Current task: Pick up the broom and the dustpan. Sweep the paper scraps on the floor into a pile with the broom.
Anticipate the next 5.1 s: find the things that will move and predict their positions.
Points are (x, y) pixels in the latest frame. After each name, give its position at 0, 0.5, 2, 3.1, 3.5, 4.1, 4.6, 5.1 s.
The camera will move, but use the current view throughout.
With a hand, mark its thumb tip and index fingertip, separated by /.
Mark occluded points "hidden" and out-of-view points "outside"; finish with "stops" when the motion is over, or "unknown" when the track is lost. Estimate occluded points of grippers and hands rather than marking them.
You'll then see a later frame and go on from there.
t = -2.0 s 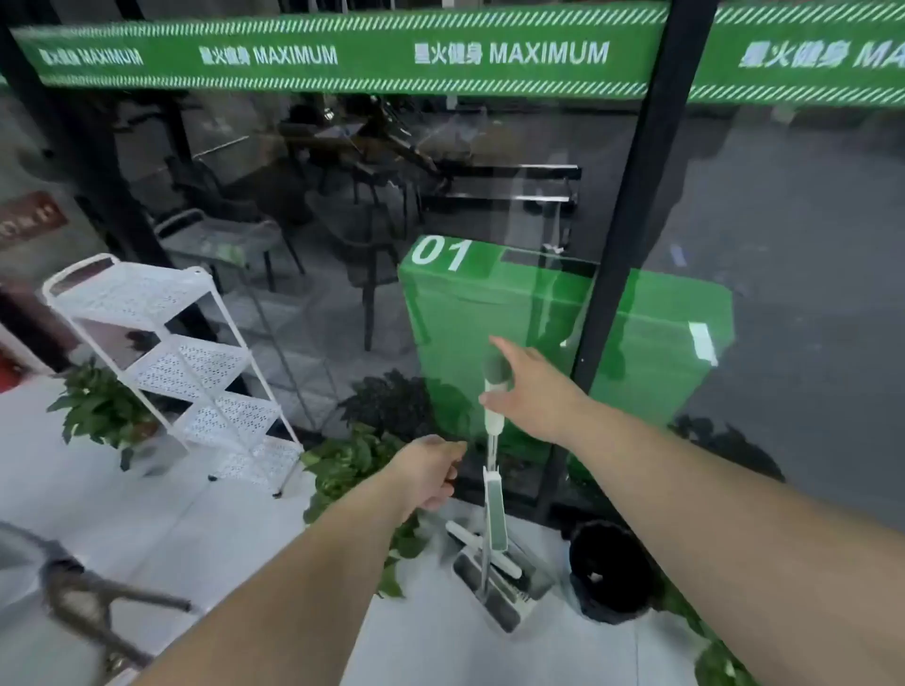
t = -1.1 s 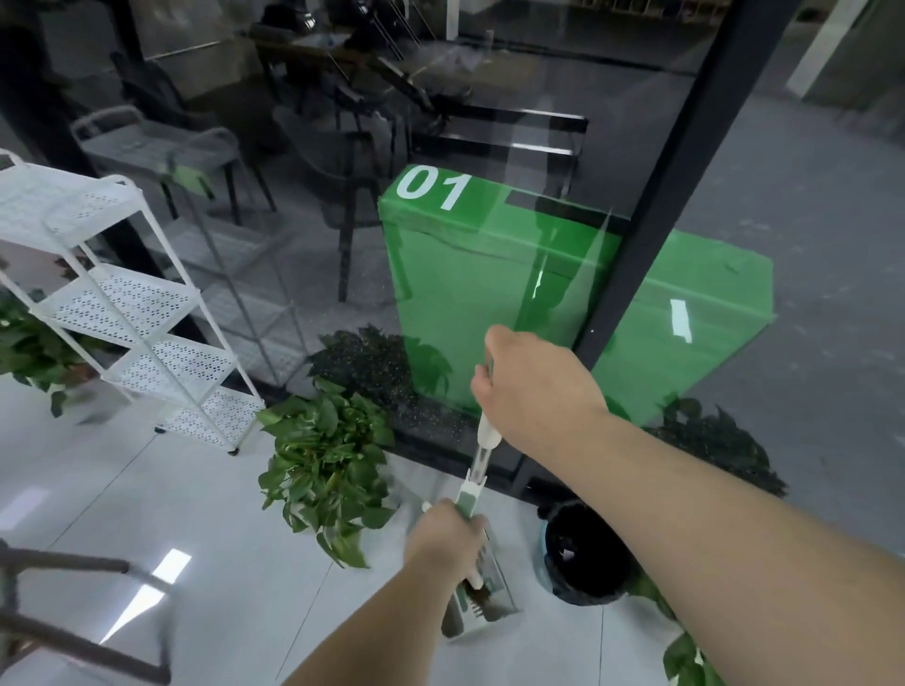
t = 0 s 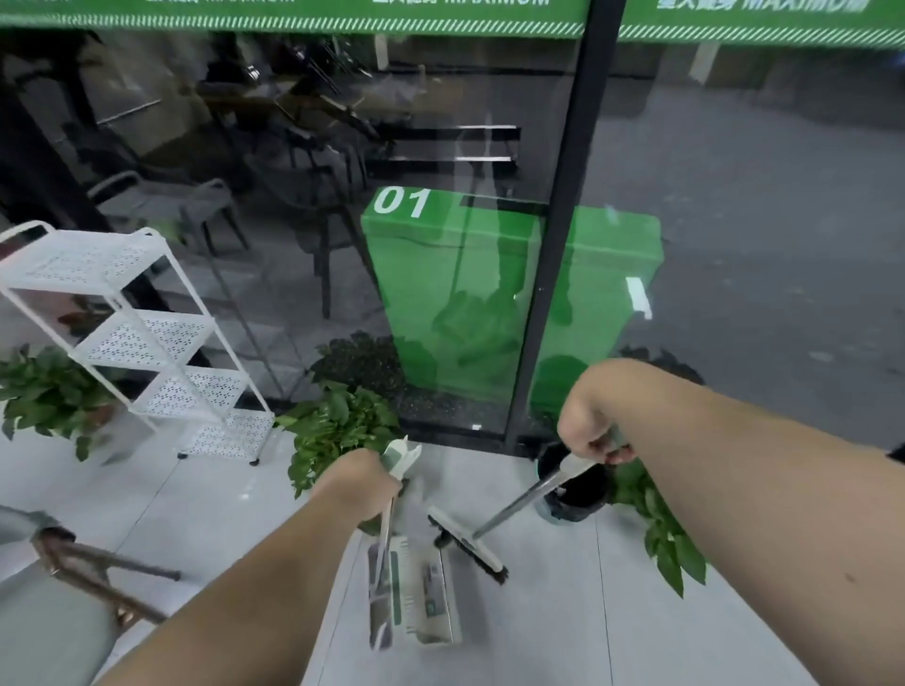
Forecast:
white and green broom: (512, 509) (601, 591) outside outside hidden hidden hidden hidden
white and green long-handled dustpan: (407, 580) (461, 606) outside outside outside outside hidden hidden
left hand: (389, 482)/(380, 486) (442, 522)/(430, 529) outside outside outside unknown
right hand: (603, 451)/(611, 452) (707, 582)/(743, 583) unknown

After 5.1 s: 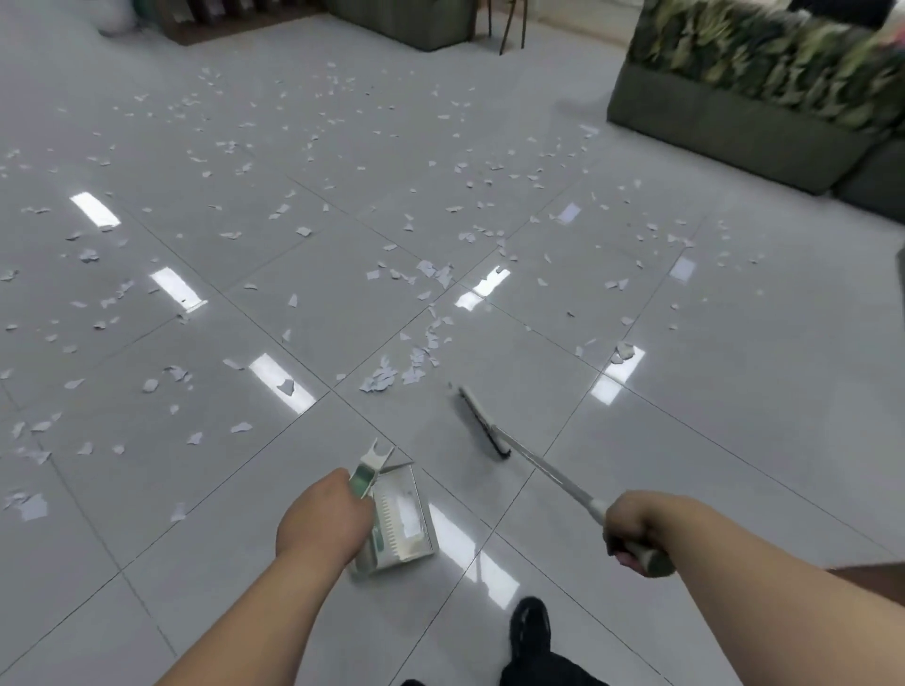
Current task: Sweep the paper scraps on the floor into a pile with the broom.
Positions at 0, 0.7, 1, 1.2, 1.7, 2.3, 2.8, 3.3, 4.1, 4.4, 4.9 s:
white and green broom: (537, 463) (707, 339) (730, 309) (711, 303) (643, 264) (621, 227) (539, 207) (605, 192) (757, 211) (749, 207) (693, 176)
white and green long-handled dustpan: (392, 515) (580, 370) (624, 324) (631, 306) (610, 274) (541, 218) (496, 207) (529, 190) (659, 192) (676, 194) (679, 177)
white paper scraps: (396, 283) (396, 283) (396, 283) (553, 206) (547, 181) (488, 169) (471, 154) (480, 152) (586, 134) (612, 131) (626, 117)
left hand: (354, 493)/(349, 505) (528, 338)/(522, 346) (569, 300)/(565, 304) (578, 282)/(576, 288) (564, 245)/(562, 248) (510, 201)/(505, 203) (473, 190)/(468, 192) (513, 172)/(509, 174) (629, 168)/(621, 171) (642, 169)/(635, 169) (647, 153)/(643, 152)
right hand: (626, 552)/(617, 545) (733, 402)/(717, 394) (735, 365)/(734, 359) (706, 344)/(708, 336) (688, 305)/(683, 309) (632, 260)/(631, 256) (564, 234)/(565, 238) (619, 221)/(620, 220) (760, 239)/(761, 237) (740, 233)/(738, 231) (713, 197)/(711, 203)

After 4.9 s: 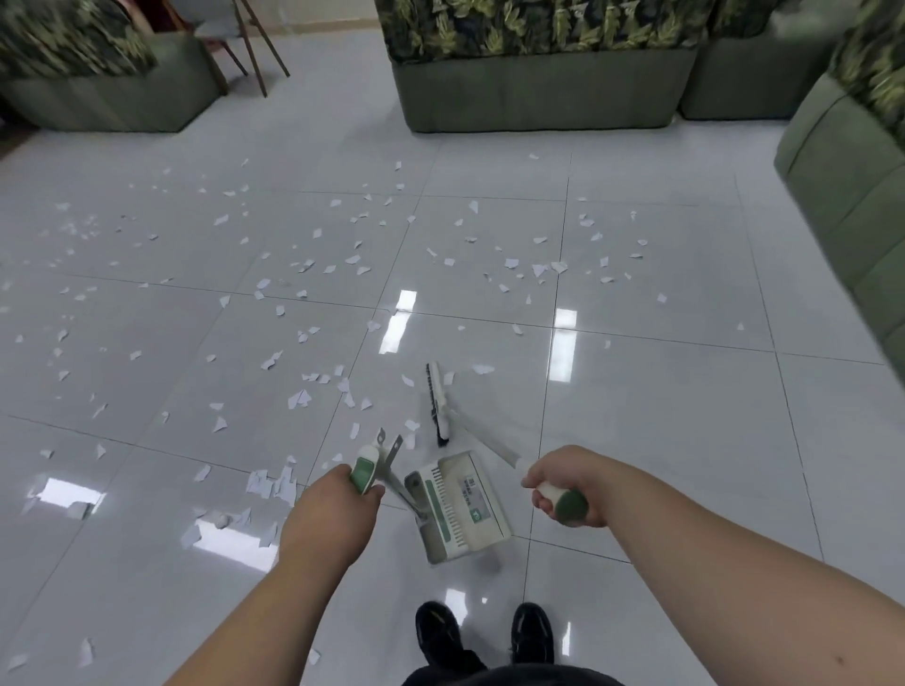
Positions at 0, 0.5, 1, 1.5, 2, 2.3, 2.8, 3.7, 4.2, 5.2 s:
white and green broom: (484, 437) (514, 371) (361, 370) (315, 325) (504, 279) (591, 259) (513, 226) (630, 195) (669, 177) (550, 123)
white and green long-handled dustpan: (451, 504) (390, 458) (289, 425) (271, 390) (377, 312) (442, 282) (462, 268) (524, 211) (552, 174) (498, 145)
white paper scraps: (311, 396) (235, 371) (181, 337) (173, 319) (238, 225) (323, 181) (369, 197) (437, 106) (469, 65) (435, 61)
left hand: (371, 480)/(358, 498) (320, 441)/(309, 456) (246, 413)/(233, 423) (242, 371)/(233, 382) (341, 283)/(333, 293) (391, 260)/(386, 265) (410, 253)/(405, 257) (491, 191)/(487, 196) (514, 159)/(508, 161) (479, 131)/(475, 136)
right hand: (531, 490)/(536, 484) (551, 433)/(551, 429) (387, 412)/(393, 410) (353, 356)/(360, 358) (528, 329)/(528, 325) (601, 303)/(602, 301) (522, 263)/(521, 262) (644, 238)/(645, 238) (668, 210)/(669, 216) (564, 150)/(567, 153)

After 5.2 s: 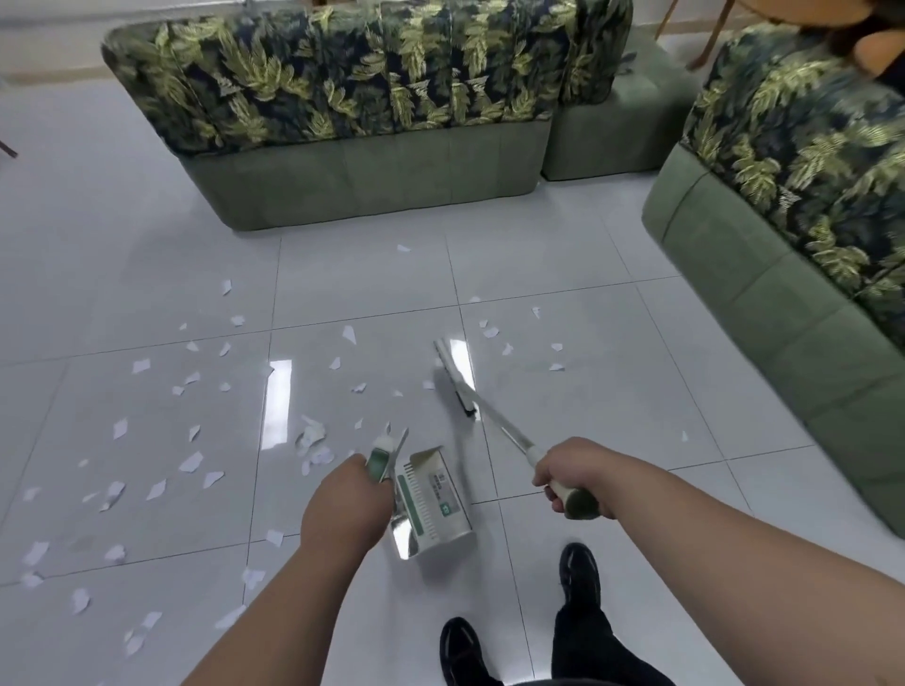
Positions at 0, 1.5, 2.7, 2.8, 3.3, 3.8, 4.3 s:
white and green broom: (495, 416) (627, 339) (442, 304) (405, 303) (392, 270) (538, 215) (473, 208)
white and green long-handled dustpan: (423, 499) (624, 417) (402, 370) (386, 371) (363, 340) (444, 286) (473, 270)
white paper scraps: (254, 453) (458, 361) (265, 362) (254, 356) (234, 336) (306, 293) (349, 245)
left hand: (379, 474)/(375, 489) (552, 391)/(552, 401) (349, 382)/(349, 383) (337, 382)/(337, 382) (322, 354)/(323, 354) (389, 295)/(393, 295) (411, 284)/(414, 284)
right hand: (542, 486)/(544, 482) (681, 385)/(673, 388) (474, 349)/(472, 351) (447, 336)/(444, 336) (445, 290)/(445, 294) (567, 248)/(567, 250) (506, 233)/(501, 234)

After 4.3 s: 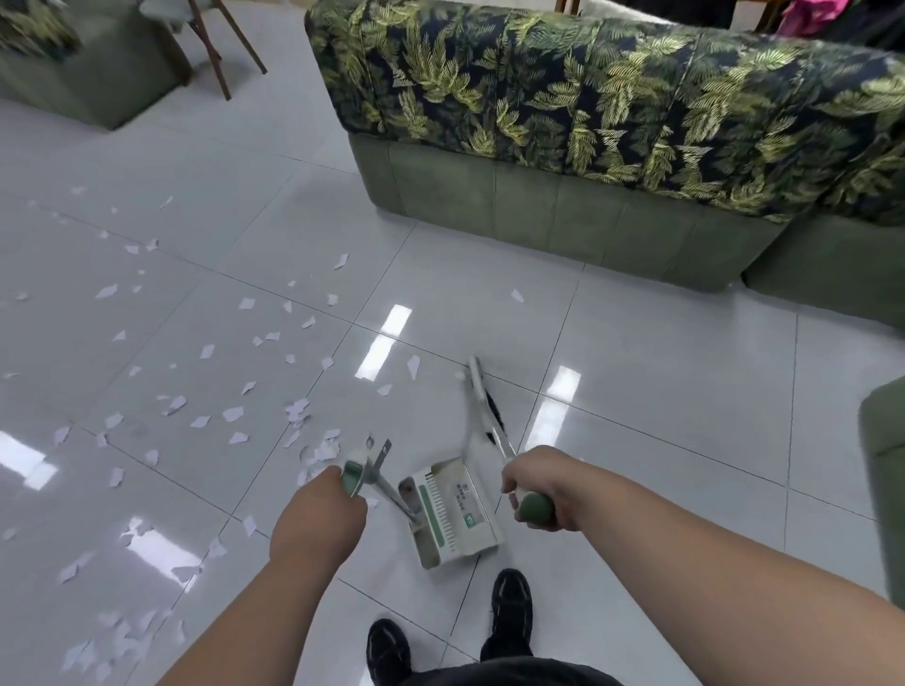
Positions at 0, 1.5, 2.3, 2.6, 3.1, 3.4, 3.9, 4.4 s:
white and green broom: (493, 423) (421, 585) (140, 568) (297, 436) (321, 379) (335, 348) (355, 301) (296, 300)
white and green long-handled dustpan: (443, 511) (317, 676) outside (168, 591) (357, 380) (382, 354) (347, 375) (250, 416)
white paper scraps: (276, 431) (164, 556) outside outside (52, 509) (99, 448) (169, 357) (49, 462)
left hand: (344, 499)/(345, 501) (200, 662)/(204, 663) outside (92, 604)/(93, 605) (266, 389)/(270, 389) (297, 359)/(300, 360) (254, 392)/(257, 393) (161, 454)/(163, 456)
right hand: (512, 492)/(508, 484) (426, 671)/(425, 657) (199, 618)/(209, 607) (341, 501)/(341, 496) unknown

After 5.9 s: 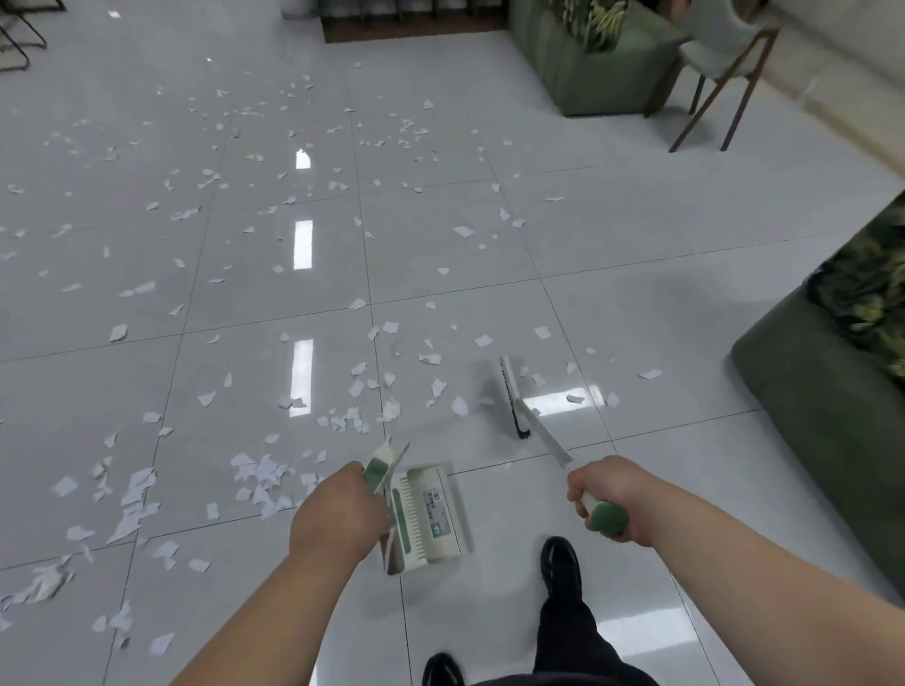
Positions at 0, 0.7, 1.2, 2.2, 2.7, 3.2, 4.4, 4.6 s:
white and green broom: (540, 429) (762, 336) (686, 342) (563, 371) (403, 430) (370, 405) (459, 392) (486, 386)
white and green long-handled dustpan: (419, 516) (604, 387) (620, 382) (436, 451) (377, 488) (313, 520) (354, 518) (372, 516)
white paper scraps: (290, 446) (447, 362) (473, 352) (330, 401) (280, 419) (238, 441) (261, 440) (283, 434)
left hand: (362, 496)/(363, 499) (538, 368)/(541, 370) (538, 369)/(541, 370) (368, 451)/(368, 454) (293, 491)/(296, 494) (251, 525)/(250, 528) (279, 510)/(280, 512) (297, 499)/(297, 500)
right hand: (579, 502)/(575, 497) (767, 381)/(776, 374) (697, 399)/(696, 398) (593, 431)/(590, 430) (430, 476)/(425, 469) (419, 445)/(418, 442) (507, 419)/(503, 409) (534, 419)/(529, 408)

